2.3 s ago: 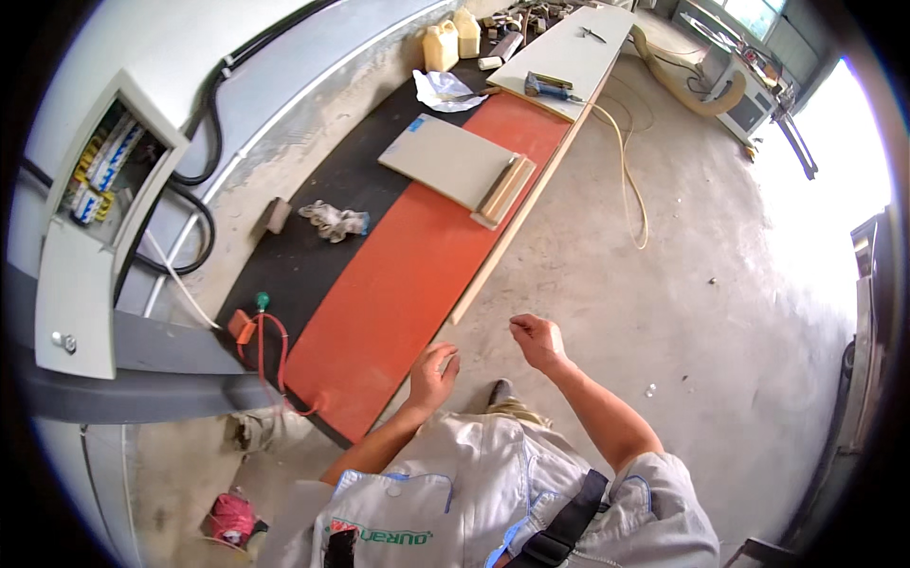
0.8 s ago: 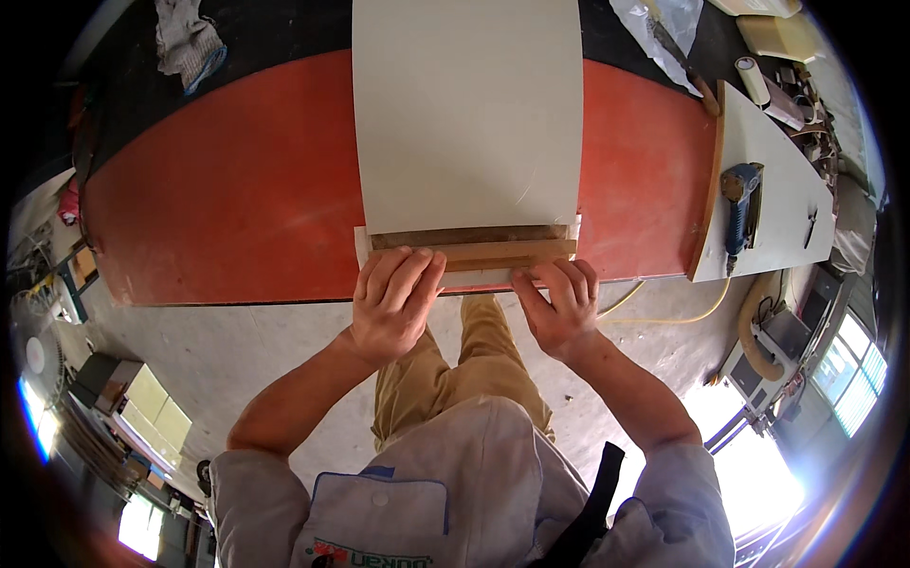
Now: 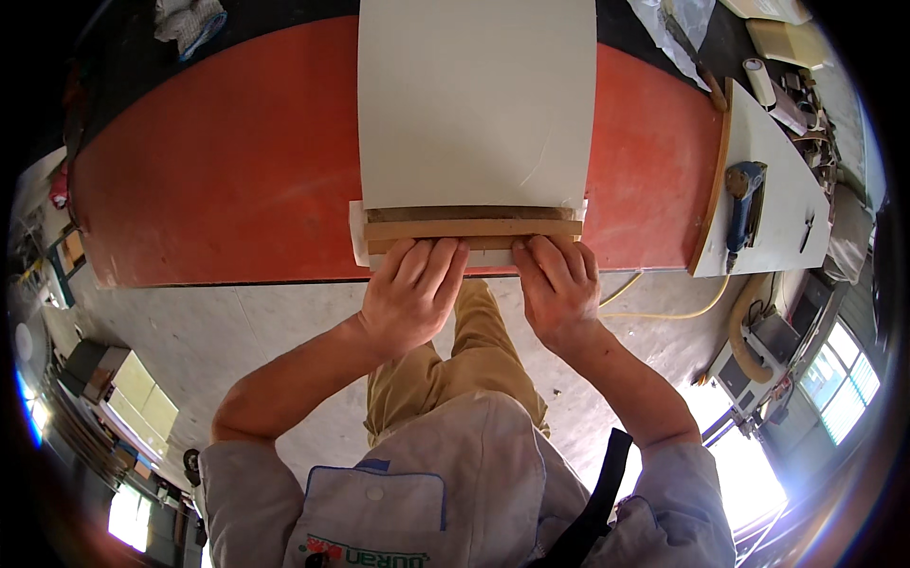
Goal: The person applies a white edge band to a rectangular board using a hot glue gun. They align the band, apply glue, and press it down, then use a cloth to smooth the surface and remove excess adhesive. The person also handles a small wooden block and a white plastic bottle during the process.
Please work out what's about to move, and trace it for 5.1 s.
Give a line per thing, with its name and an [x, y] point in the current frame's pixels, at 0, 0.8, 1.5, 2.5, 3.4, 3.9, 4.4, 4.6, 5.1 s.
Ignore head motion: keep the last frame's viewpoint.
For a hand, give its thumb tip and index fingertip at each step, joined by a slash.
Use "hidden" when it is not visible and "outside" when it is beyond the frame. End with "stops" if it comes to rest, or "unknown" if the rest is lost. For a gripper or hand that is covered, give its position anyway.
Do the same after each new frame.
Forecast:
wooden edge strip: [475, 231] [470, 226] [465, 221] [456, 231] [449, 227] [457, 225] stops
left hand: [449, 273]/[461, 248] [444, 270]/[460, 241] [443, 272]/[456, 242] [452, 260]/[453, 246] [458, 252]/[452, 245] [461, 254]/[460, 240] [497, 253]/[473, 233] stops
right hand: [525, 273]/[523, 243] [531, 267]/[522, 241] [528, 266]/[523, 234] [538, 260]/[527, 232] [553, 244]/[532, 220] [542, 242]/[529, 218] [560, 245]/[554, 219] [567, 244]/[565, 219] [558, 249]/[562, 219]

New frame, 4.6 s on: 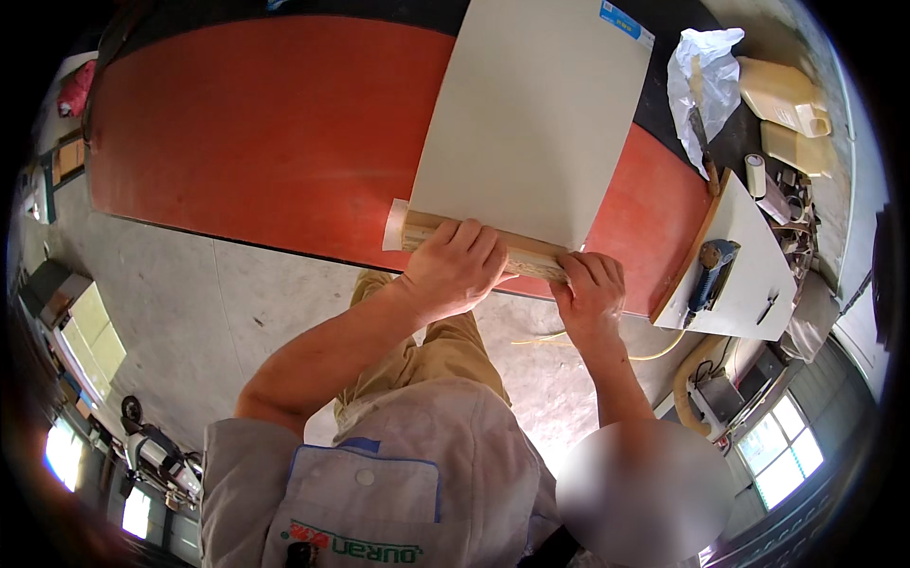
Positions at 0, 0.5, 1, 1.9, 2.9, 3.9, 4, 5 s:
blue pneumatic nail gun: [710, 274] [710, 274] [710, 274] [710, 274] [710, 274] [611, 293] [611, 294] [589, 288]
right hand: [560, 278]/[564, 257] [553, 280]/[563, 257] [548, 276]/[552, 252] [548, 277]/[552, 251] [679, 295]/[706, 284] [613, 311]/[615, 276] [612, 311]/[615, 277] [597, 307]/[593, 266]

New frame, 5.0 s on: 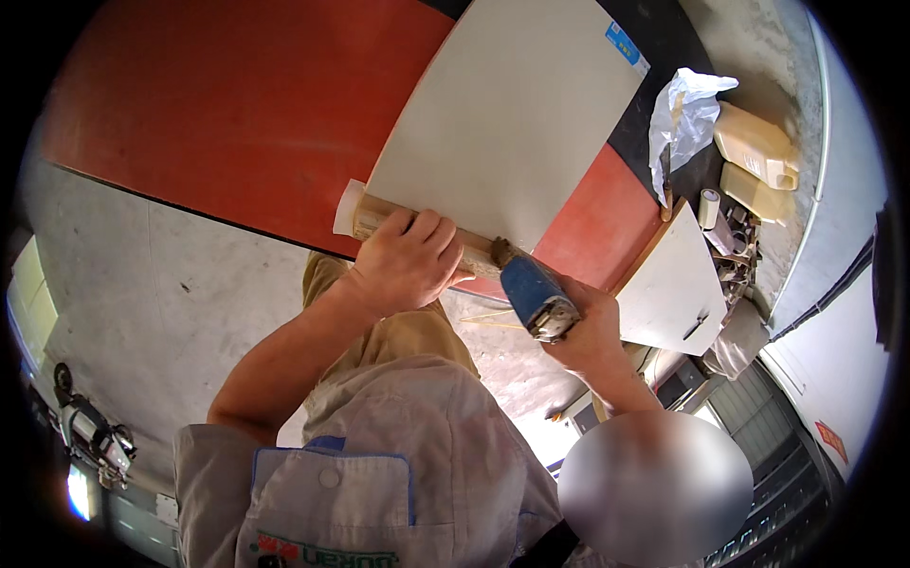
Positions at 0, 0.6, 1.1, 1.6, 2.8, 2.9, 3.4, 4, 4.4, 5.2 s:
light grey rectangular board with blue label: [508, 116] [508, 116] [508, 116] [508, 116] [508, 116] [508, 116] [508, 116] [521, 105] [532, 111] [689, 2]
wooden edge strip: [455, 247] [452, 247] [452, 246] [423, 236] [393, 239] [394, 236] [438, 233] [445, 234] [462, 239] hidden
blue pneumatic nail gun: [536, 294] [509, 287] [503, 288] [515, 278] [428, 260] [427, 254] [625, 301] [649, 298] stops
left hand: [453, 275]/[442, 245] [451, 276]/[446, 243] [451, 271]/[445, 245] [392, 248]/[390, 199] [384, 251]/[368, 174] [385, 245]/[371, 171] [371, 227]/[368, 167] [435, 253]/[445, 227] [459, 260]/[458, 239] unknown
right hand: [541, 313]/[542, 273] [508, 307]/[517, 265] [508, 307]/[520, 273] [518, 304]/[525, 273] [446, 293]/[456, 248] [447, 288]/[456, 244] [614, 315]/[635, 297] [595, 291]/[624, 282] [498, 292]/[533, 268] [807, 208]/[772, 182]

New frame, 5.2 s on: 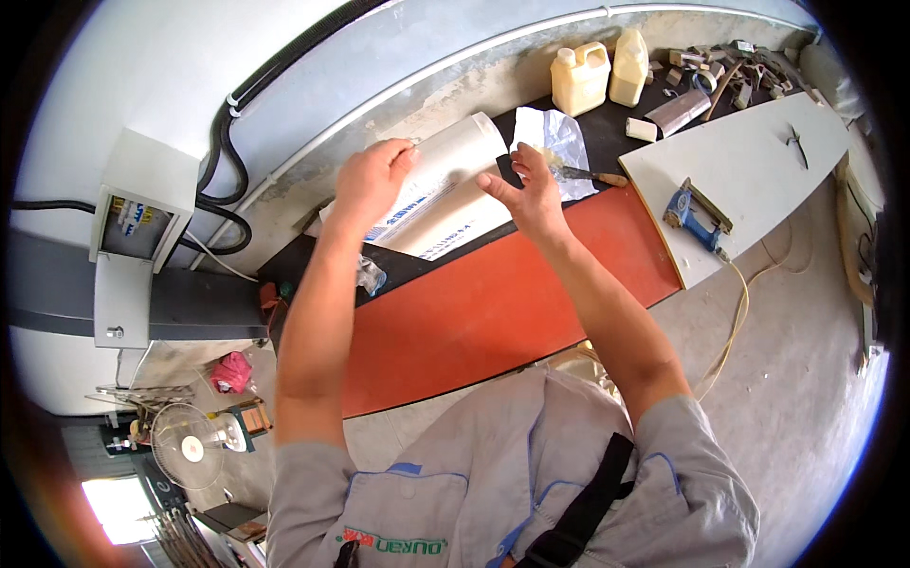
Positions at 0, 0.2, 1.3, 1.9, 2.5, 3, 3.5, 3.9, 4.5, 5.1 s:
light grey rectangular board with blue label: [434, 196] [436, 208] [462, 213] [490, 300] [493, 297] [494, 294] [481, 318] [468, 285] [457, 271] [455, 272]
wooden edge strip: hidden hidden hidden [521, 377] [521, 373] [518, 369] [503, 384] hidden hidden hidden
left hand: [422, 156]/[411, 151] [441, 176]/[411, 161] [453, 194]/[441, 196] [521, 384]/[519, 377] [525, 383]/[519, 375] [522, 377]/[519, 374] [472, 401]/[462, 384] [385, 322]/[373, 296] [360, 290]/[359, 289] [354, 312]/[333, 305]
right hand: [477, 184]/[523, 150] [448, 166]/[504, 143] [503, 173]/[510, 154] [550, 373]/[547, 366] [549, 374]/[547, 365] [552, 371]/[548, 361] [559, 377]/[553, 364] [521, 290]/[507, 255] [500, 265]/[491, 213] [500, 262]/[489, 215]

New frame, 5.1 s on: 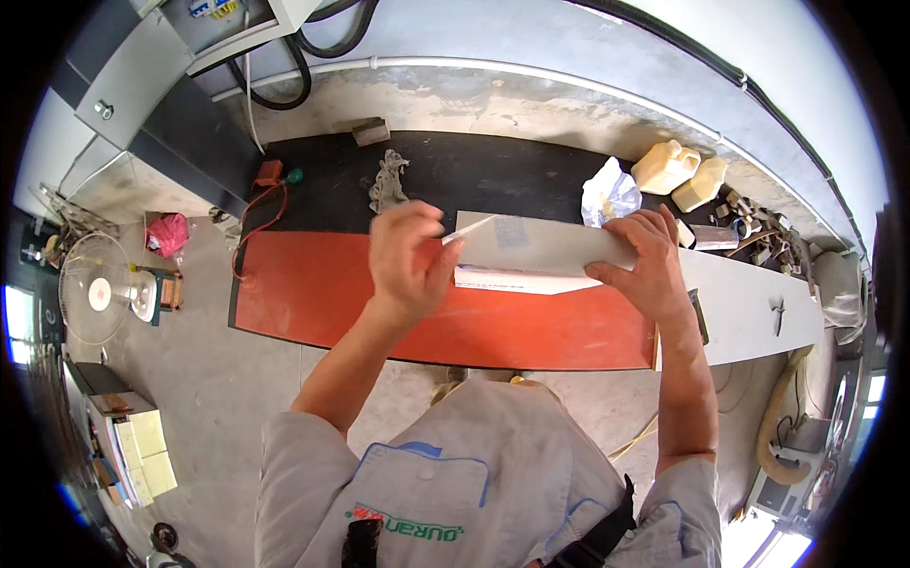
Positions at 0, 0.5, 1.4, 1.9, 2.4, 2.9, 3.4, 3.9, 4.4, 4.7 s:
light grey rectangular board with blue label: [529, 256] [534, 261] [541, 275] [560, 282] [573, 282] [560, 298] [554, 340] [555, 373] [546, 381] [547, 369]
wooden edge strip: hidden hidden hidden hidden hidden hidden [560, 379] [558, 422] hidden hidden
left hand: [453, 238]/[444, 218] [469, 242]/[476, 239] [490, 307]/[474, 279] [487, 301]/[497, 262] [543, 305]/[553, 260] [538, 327]/[554, 281] [532, 406]/[555, 382] [535, 440]/[551, 430] [539, 384]/[548, 364] [545, 375]/[558, 351]
right hand: [596, 271]/[611, 230] [593, 274]/[611, 231] [595, 298]/[614, 248] [627, 301]/[633, 280] [632, 300]/[640, 289] [594, 352]/[603, 344] [541, 407]/[527, 390] [544, 434]/[536, 418] [547, 391]/[535, 380] [555, 378]/[551, 362]

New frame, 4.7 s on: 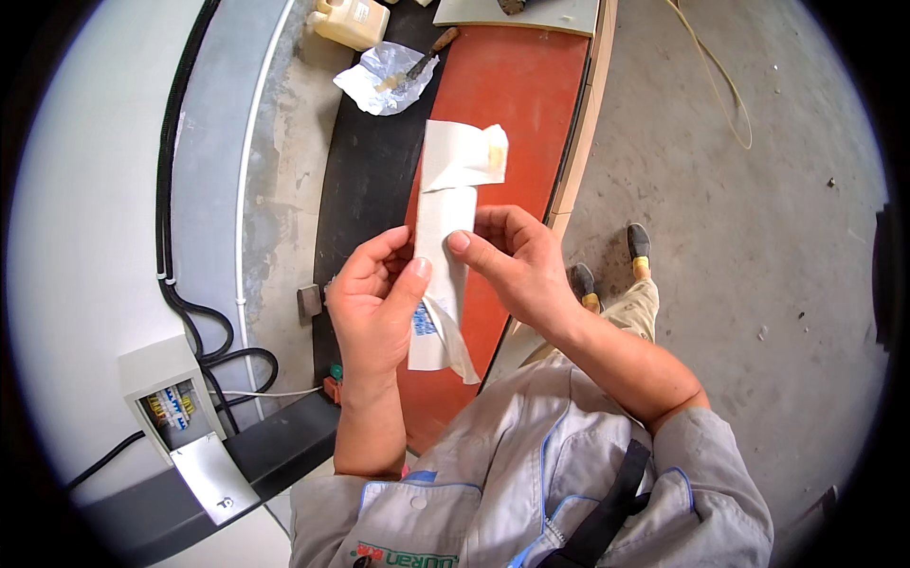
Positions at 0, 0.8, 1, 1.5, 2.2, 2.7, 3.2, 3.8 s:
light grey rectangular board with blue label: [444, 244] [475, 230] [470, 230] [470, 231] [472, 236] [480, 233] [469, 232] [396, 263]
wooden edge strip: hidden [552, 244] [545, 251] [545, 260] [547, 273] [562, 267] [549, 270] [444, 263]
left hand: [429, 262]/[416, 231] [547, 275]/[544, 252] [539, 281]/[534, 261] [543, 296]/[528, 268] [554, 335]/[557, 323] [546, 328]/[553, 319] [538, 317]/[520, 316] [435, 312]/[418, 304]
right hand: [459, 236]/[465, 222] [563, 252]/[551, 244] [568, 247]/[550, 240] [575, 229]/[571, 228] [576, 213]/[584, 206] [589, 205]/[590, 209] [555, 232]/[562, 245] [493, 245]/[493, 158]

